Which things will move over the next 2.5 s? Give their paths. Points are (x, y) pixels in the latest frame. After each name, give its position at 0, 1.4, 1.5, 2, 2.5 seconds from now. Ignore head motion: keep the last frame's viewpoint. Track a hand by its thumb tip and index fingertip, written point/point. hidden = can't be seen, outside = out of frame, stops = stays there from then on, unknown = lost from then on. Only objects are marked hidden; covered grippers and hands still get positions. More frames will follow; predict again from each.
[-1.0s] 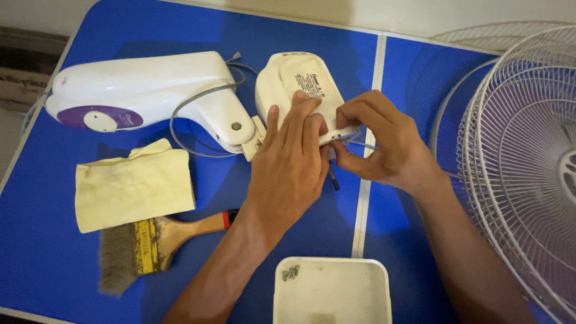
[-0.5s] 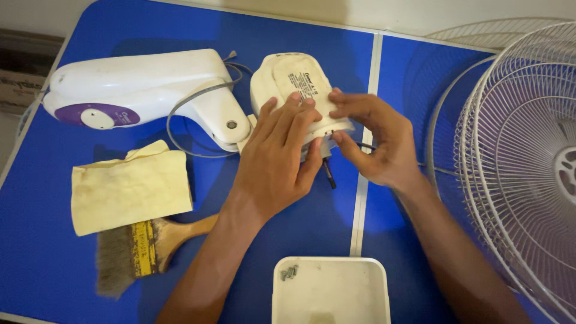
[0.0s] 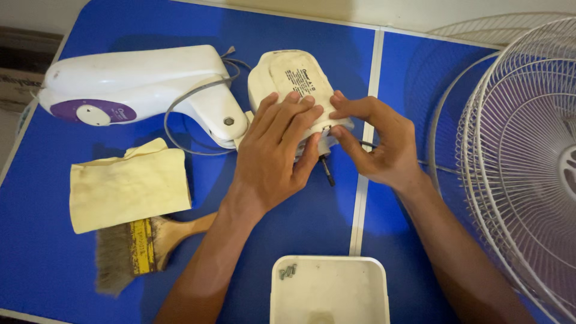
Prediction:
left hand: (317, 135)/(320, 108) (315, 138)/(310, 116) (317, 137)/(309, 118) (317, 135)/(319, 115) (318, 137)/(316, 113)
right hand: (335, 128)/(339, 112) (325, 138)/(331, 114) (326, 138)/(332, 115) (331, 128)/(332, 108) (326, 139)/(331, 107)

